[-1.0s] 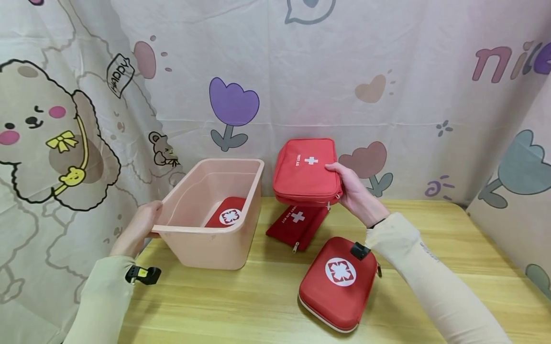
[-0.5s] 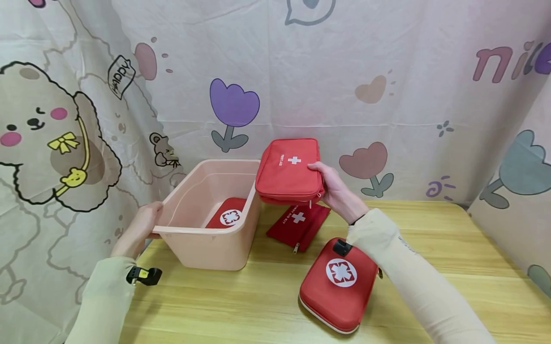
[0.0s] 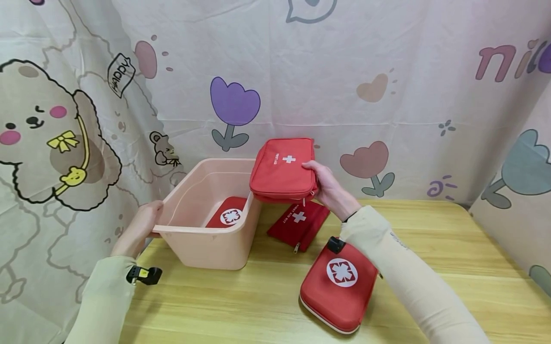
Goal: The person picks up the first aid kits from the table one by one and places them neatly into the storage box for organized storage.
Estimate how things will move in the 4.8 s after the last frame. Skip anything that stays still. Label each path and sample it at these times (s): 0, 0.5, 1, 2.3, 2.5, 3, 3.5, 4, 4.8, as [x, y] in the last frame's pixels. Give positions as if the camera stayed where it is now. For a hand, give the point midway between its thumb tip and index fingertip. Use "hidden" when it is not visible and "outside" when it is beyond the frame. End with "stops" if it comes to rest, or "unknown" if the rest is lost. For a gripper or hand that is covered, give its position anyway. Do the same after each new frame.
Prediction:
soft red zippered first aid bag: [283, 169] [273, 169] [261, 171] [237, 174] [232, 174] [221, 178] [215, 180] [207, 186] [201, 194]
right hand: [296, 163] [285, 163] [273, 164] [249, 165] [245, 165] [237, 164] [227, 167] [216, 172] [206, 180]

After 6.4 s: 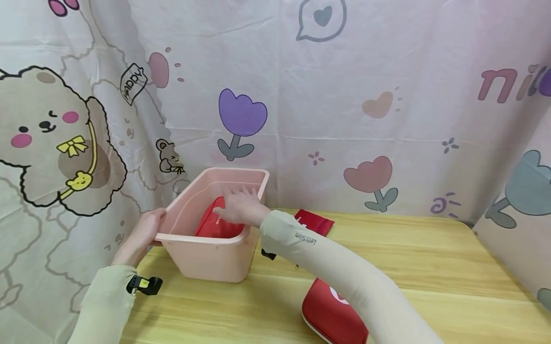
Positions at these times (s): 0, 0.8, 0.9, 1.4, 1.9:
right hand: [213, 203] [230, 198] [233, 198] [252, 201] [271, 203]

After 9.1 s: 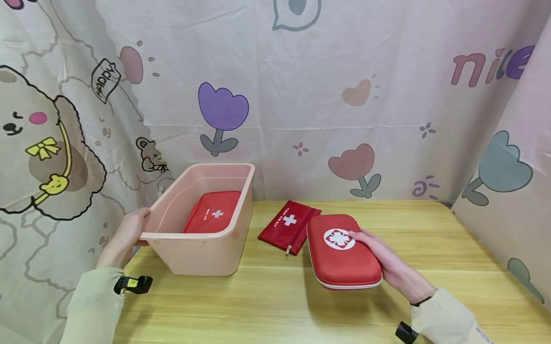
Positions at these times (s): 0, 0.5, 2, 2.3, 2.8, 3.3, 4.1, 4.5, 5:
hard red first aid case with round logo: [343, 250] [340, 238] [328, 214] [324, 209] [315, 204] [305, 201] [290, 198] [282, 196] [273, 194]
right hand: [348, 232] [346, 222] [336, 199] [331, 195] [323, 191] [314, 189] [300, 185] [293, 182] [284, 179]

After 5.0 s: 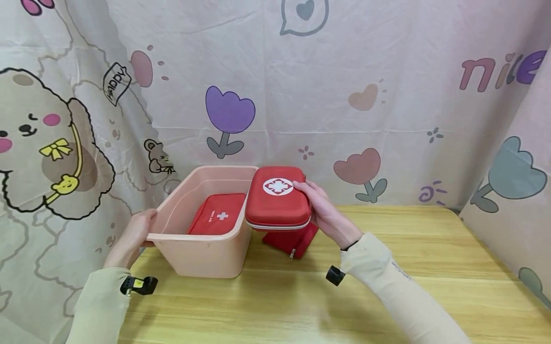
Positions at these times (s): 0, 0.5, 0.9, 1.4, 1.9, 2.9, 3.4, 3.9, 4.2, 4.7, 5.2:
hard red first aid case with round logo: [278, 197] [270, 196] [264, 193] [254, 191] [245, 189] [228, 188] [221, 190] [212, 193] [207, 197] [203, 207] [207, 215]
right hand: [290, 182] [281, 180] [275, 177] [265, 175] [256, 173] [238, 172] [229, 172] [217, 175] [210, 180] [206, 189] [207, 199]

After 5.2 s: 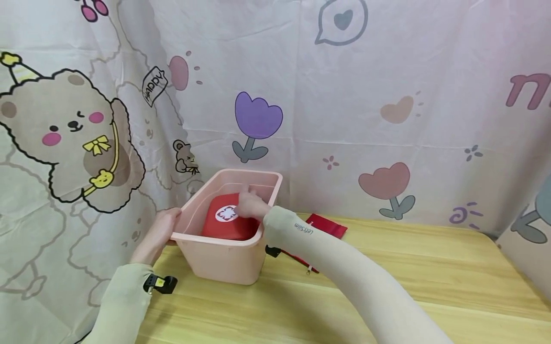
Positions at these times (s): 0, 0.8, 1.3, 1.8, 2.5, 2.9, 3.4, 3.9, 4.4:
flat red first aid pouch: [324, 227] [324, 227] [324, 227] [324, 227] [324, 227] [324, 227] [314, 242] [314, 241] [321, 244]
right hand: [230, 202] [231, 190] [250, 199] unknown

